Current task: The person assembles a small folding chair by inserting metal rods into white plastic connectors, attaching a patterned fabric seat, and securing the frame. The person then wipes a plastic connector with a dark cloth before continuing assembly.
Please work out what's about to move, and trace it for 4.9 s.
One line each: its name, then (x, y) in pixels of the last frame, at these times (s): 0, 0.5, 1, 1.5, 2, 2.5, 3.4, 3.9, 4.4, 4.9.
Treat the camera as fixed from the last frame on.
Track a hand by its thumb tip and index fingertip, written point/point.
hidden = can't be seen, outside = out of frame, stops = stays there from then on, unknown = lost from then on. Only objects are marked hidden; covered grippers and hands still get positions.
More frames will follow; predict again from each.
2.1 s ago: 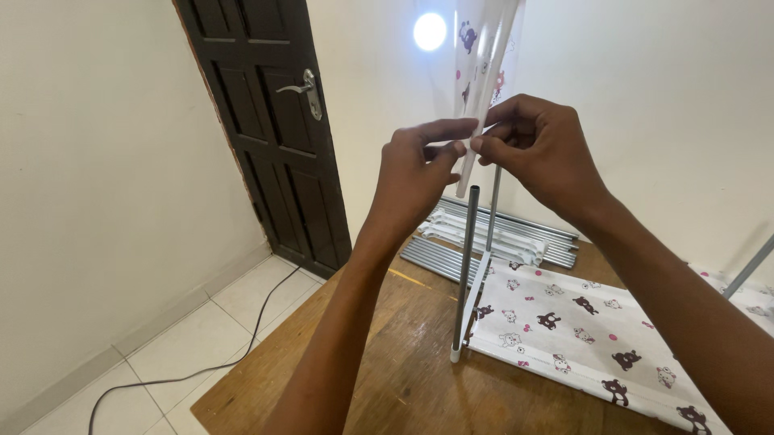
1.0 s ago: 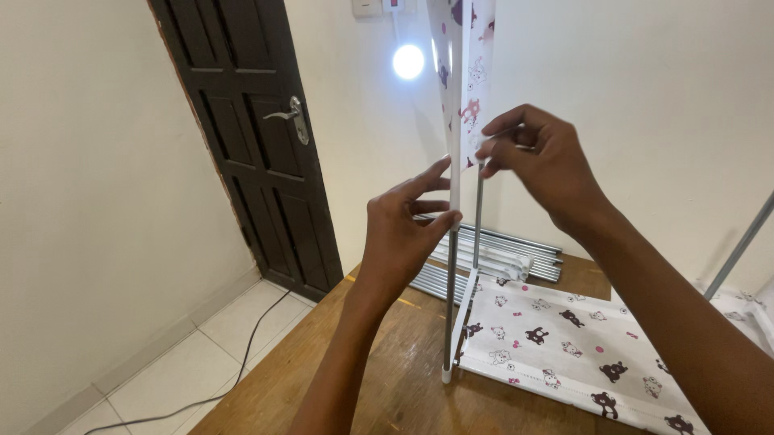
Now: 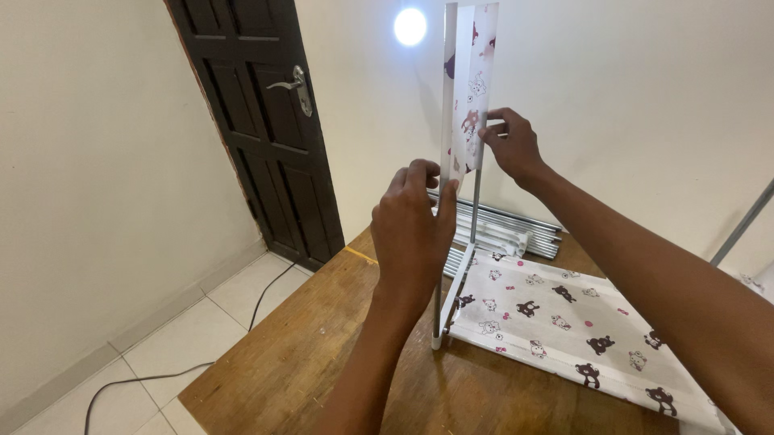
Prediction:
bear-print fabric side panel: (467, 97) (461, 138) (461, 191) (461, 218) (465, 226) (477, 235) stops
left hand: (450, 185)/(435, 181) (452, 209)/(432, 197) (453, 240)/(435, 233) (446, 232)/(431, 235) (459, 216)/(437, 201) (656, 200)/(659, 185) outside outside outside outside
right hand: (481, 135)/(485, 126) (477, 150)/(483, 142) (479, 168)/(484, 165) (477, 166)/(482, 163) (484, 181)/(487, 172) (675, 223)/(680, 210) outside outside outside outside

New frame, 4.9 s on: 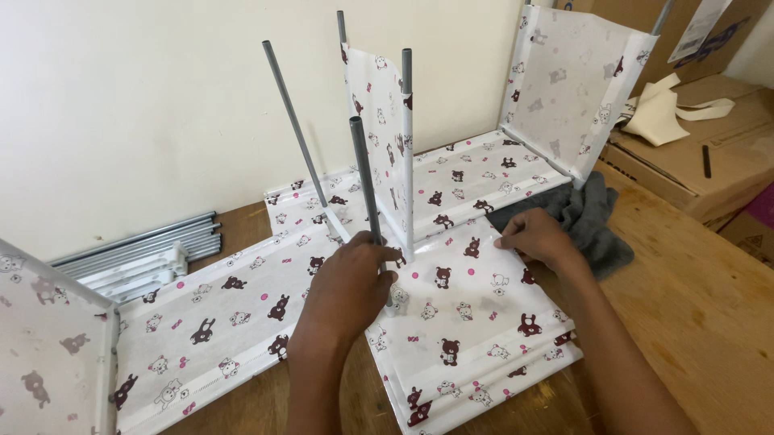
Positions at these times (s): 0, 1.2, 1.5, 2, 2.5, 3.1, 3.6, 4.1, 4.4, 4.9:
bear-print fabric side panel: (466, 308) (545, 190) (508, 173) (578, 43) outside outside outside outside outside outside
left hand: (389, 274)/(395, 262) (526, 290)/(511, 191) (496, 218)/(501, 156) (468, 36)/(444, 8) outside outside/(222, 17) (246, 13)/(238, 11) (255, 19)/(249, 23) (248, 24)/(245, 23) (259, 51)/(255, 37)
right hand: (497, 245)/(506, 244) (620, 136)/(644, 95) (611, 125)/(611, 96) (619, 134)/(624, 117) (470, 40)/(472, 18) outside outside outside outside outside

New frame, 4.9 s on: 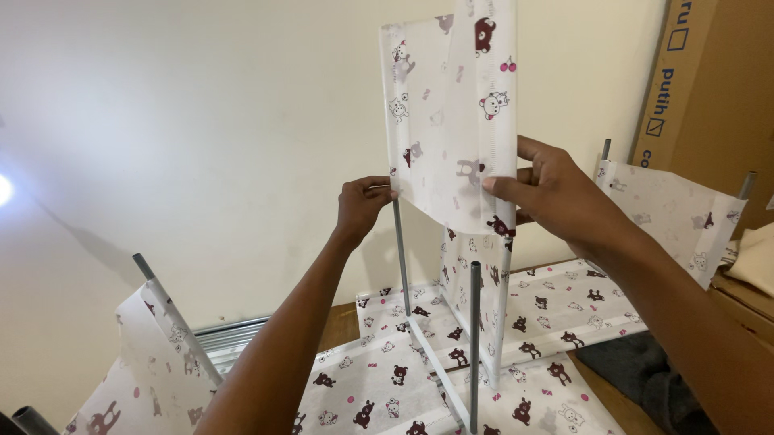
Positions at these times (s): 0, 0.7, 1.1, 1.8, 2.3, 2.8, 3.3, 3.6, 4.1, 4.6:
bear-print fabric side panel: (450, 121) (443, 118) (424, 126) (428, 135) (435, 149) (439, 188) (437, 250) (441, 278) (444, 300) (444, 306)
left hand: (394, 195)/(390, 184) (477, 224)/(453, 178) (482, 245)/(465, 202) (379, 184)/(375, 177) (398, 190)/(396, 188) (392, 197)/(392, 189) (391, 219)/(393, 208) (399, 238)/(398, 234) (399, 258)/(398, 254) (400, 266)/(398, 263)
right hand: (487, 185)/(486, 165) (473, 213)/(466, 191) (470, 212)/(465, 190) (473, 216)/(473, 198) (474, 246)/(482, 239) (461, 272)/(469, 268) (454, 311)/(470, 303) (460, 338)/(479, 331) (462, 367)/(483, 363) (462, 378)/(477, 365)

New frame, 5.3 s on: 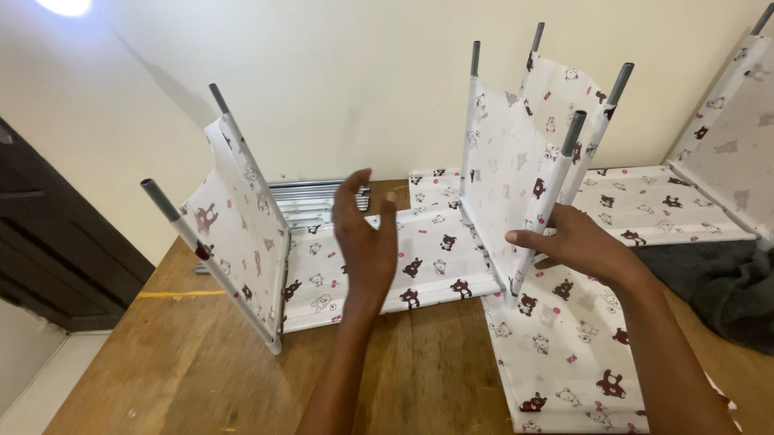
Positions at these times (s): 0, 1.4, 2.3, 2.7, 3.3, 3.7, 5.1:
bear-print fabric side panel: (238, 236) (232, 188) (337, 154) (341, 163) (340, 168) (332, 164) (332, 164)
bear-print fabric side panel: (510, 187) (536, 144) (598, 140) (589, 130) (570, 144) (568, 144) (556, 150)
rod frame with patterned fabric base: (399, 263) (380, 234) (445, 204) (451, 205) (443, 209) stops
left hand: (387, 196)/(365, 174) (260, 238)/(249, 234) (334, 230)/(326, 205) (351, 237)/(332, 209) (352, 239)/(334, 214) (357, 233)/(332, 210) (279, 263)/(280, 260)
right hand: (504, 235)/(525, 227) (540, 217)/(541, 219) (589, 209)/(586, 215) (582, 197)/(587, 214) (561, 216)/(563, 220) (557, 235)/(568, 251) (318, 276)/(311, 270)

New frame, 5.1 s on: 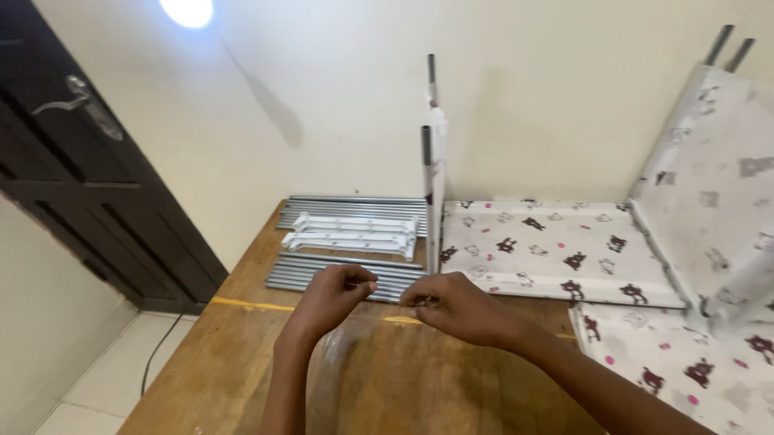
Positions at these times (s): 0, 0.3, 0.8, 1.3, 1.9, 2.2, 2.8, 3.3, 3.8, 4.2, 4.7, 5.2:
white plastic connector bar: (348, 245) (348, 245) (337, 239) (371, 284) (605, 341) (738, 352) (706, 334) (561, 316) (640, 311) (657, 300) (645, 298) (623, 304)
left hand: (373, 286)/(372, 281) (310, 267)/(303, 253) (299, 273)/(295, 259) (336, 287)/(335, 284) (556, 355)/(546, 338) (670, 359)/(652, 336) (640, 345)/(636, 320) (555, 286)/(564, 308) (522, 279)/(555, 285) (529, 281)/(566, 291) (544, 266)/(581, 286) (537, 268)/(563, 280)
right hand: (415, 308)/(406, 299) (365, 245)/(362, 236) (354, 237)/(359, 231) (396, 297)/(406, 290) (738, 349)/(736, 346) outside outside (594, 341)/(596, 298) (590, 365)/(568, 315) (608, 361)/(582, 316) (646, 340)/(620, 292) (681, 332)/(666, 273)

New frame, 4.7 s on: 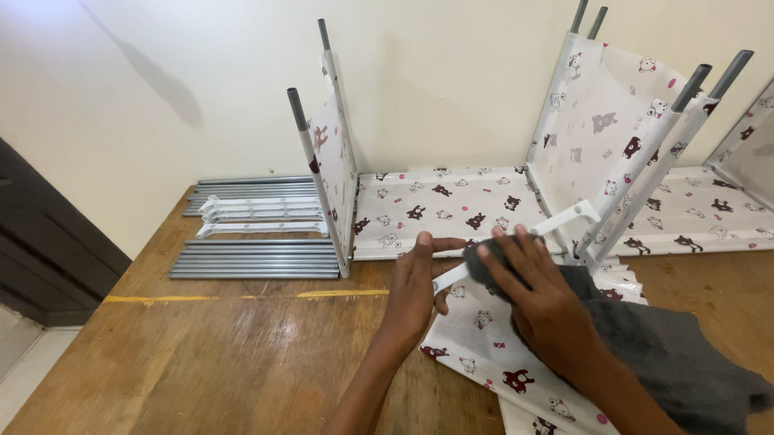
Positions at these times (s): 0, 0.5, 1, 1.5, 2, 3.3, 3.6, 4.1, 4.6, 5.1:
white plastic connector bar: (514, 248) (496, 256) (487, 247) (497, 257) (461, 287) (493, 244) (491, 229) (473, 193) (467, 208) (475, 219)
dark gray cloth: (629, 338) (631, 348) (601, 314) (628, 335) (631, 331) (613, 329) (610, 330) (584, 298) (577, 300) (583, 311)
left hand: (424, 227)/(466, 244) (416, 230)/(448, 240) (430, 273)/(427, 238) (457, 282)/(446, 249) (475, 292)/(476, 279) (439, 265)/(429, 250) (461, 249)/(461, 239) (415, 210)/(429, 196) (400, 222)/(418, 206) (406, 214)/(409, 227)
right hand: (525, 287)/(497, 245) (553, 276)/(536, 224) (588, 252)/(577, 231) (550, 265)/(560, 216) (492, 314)/(468, 269) (598, 253)/(583, 203) (580, 252)/(556, 204) (576, 210)/(569, 172) (570, 220)/(558, 195) (560, 221)/(563, 185)

